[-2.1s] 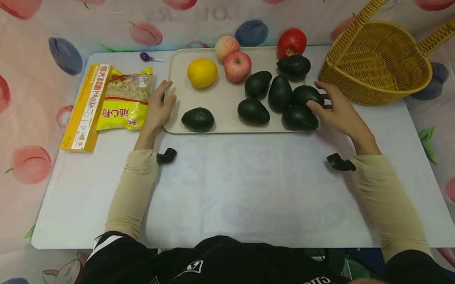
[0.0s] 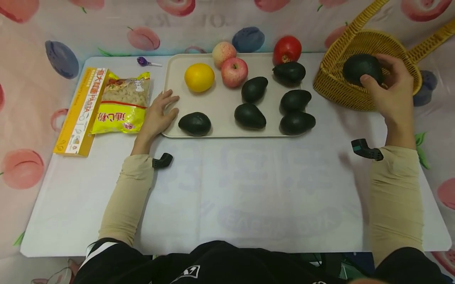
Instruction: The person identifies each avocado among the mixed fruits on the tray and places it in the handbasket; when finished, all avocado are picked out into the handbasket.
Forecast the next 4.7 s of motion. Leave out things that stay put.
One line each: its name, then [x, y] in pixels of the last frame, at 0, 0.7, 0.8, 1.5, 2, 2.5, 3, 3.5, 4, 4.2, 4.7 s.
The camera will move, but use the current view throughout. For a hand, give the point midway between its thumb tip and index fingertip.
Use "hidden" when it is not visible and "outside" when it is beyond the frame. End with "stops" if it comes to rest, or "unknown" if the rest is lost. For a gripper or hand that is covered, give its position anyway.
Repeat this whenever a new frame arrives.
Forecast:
dark green avocado: [362, 70] [352, 74] [350, 76] [351, 81] stops
dark green avocado: [297, 123] [297, 123] [297, 123] [297, 123] [297, 123] [297, 123] [296, 124] [304, 120] [321, 104] [333, 96] [359, 80]
right hand: [368, 69] [356, 71] [352, 73] [359, 72] [345, 78] [304, 113] [295, 124] [302, 119] [322, 105] [335, 97] [364, 81]

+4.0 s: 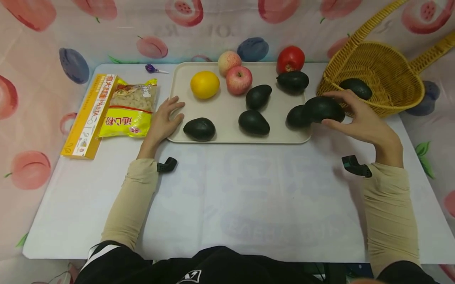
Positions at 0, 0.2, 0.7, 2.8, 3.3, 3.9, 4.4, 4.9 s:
dark green avocado: [324, 110] [336, 103] [361, 88] [369, 88] stops
right hand: [325, 111] [338, 104] [367, 89] [373, 82] [375, 79] [369, 78] [346, 91] [312, 110]

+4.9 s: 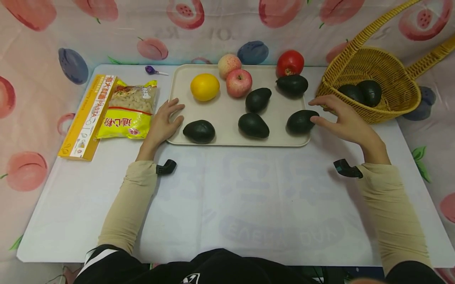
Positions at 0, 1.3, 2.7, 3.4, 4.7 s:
dark green avocado: [302, 122] [305, 117] [381, 83] [400, 85] [380, 99]
right hand: [311, 113] [302, 118] [382, 81] [408, 78] [386, 87]

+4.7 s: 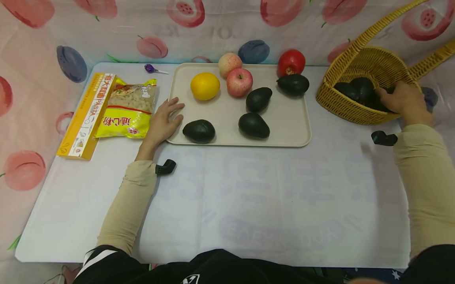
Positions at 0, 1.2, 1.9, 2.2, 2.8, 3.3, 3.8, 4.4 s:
dark green avocado: [254, 125] [254, 125] [254, 125] [254, 125] [254, 125] [254, 124] [260, 119] [286, 99]
right hand: [388, 88] [388, 81] [317, 97] [282, 108] [261, 124] [258, 125] [263, 119] [291, 101]

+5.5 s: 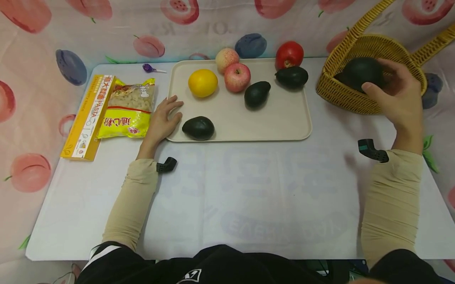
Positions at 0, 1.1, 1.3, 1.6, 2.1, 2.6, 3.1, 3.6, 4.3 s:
dark green avocado: [363, 74] [369, 82] [368, 82] [368, 82] [366, 84] [358, 84] stops
right hand: [370, 76] [377, 80] [376, 79] [371, 81] [368, 83] [363, 83] [359, 84] [361, 80] [364, 71]

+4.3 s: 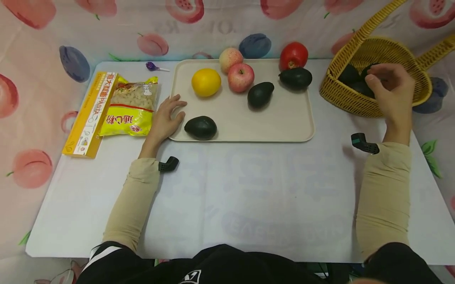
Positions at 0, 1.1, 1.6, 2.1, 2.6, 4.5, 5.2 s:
dark green avocado: [296, 78] [296, 78] [295, 79] [296, 81] [299, 80] [380, 62] [380, 55]
right hand: [370, 74] [308, 80] [296, 79] [297, 80] [299, 80] [386, 61] [382, 53]

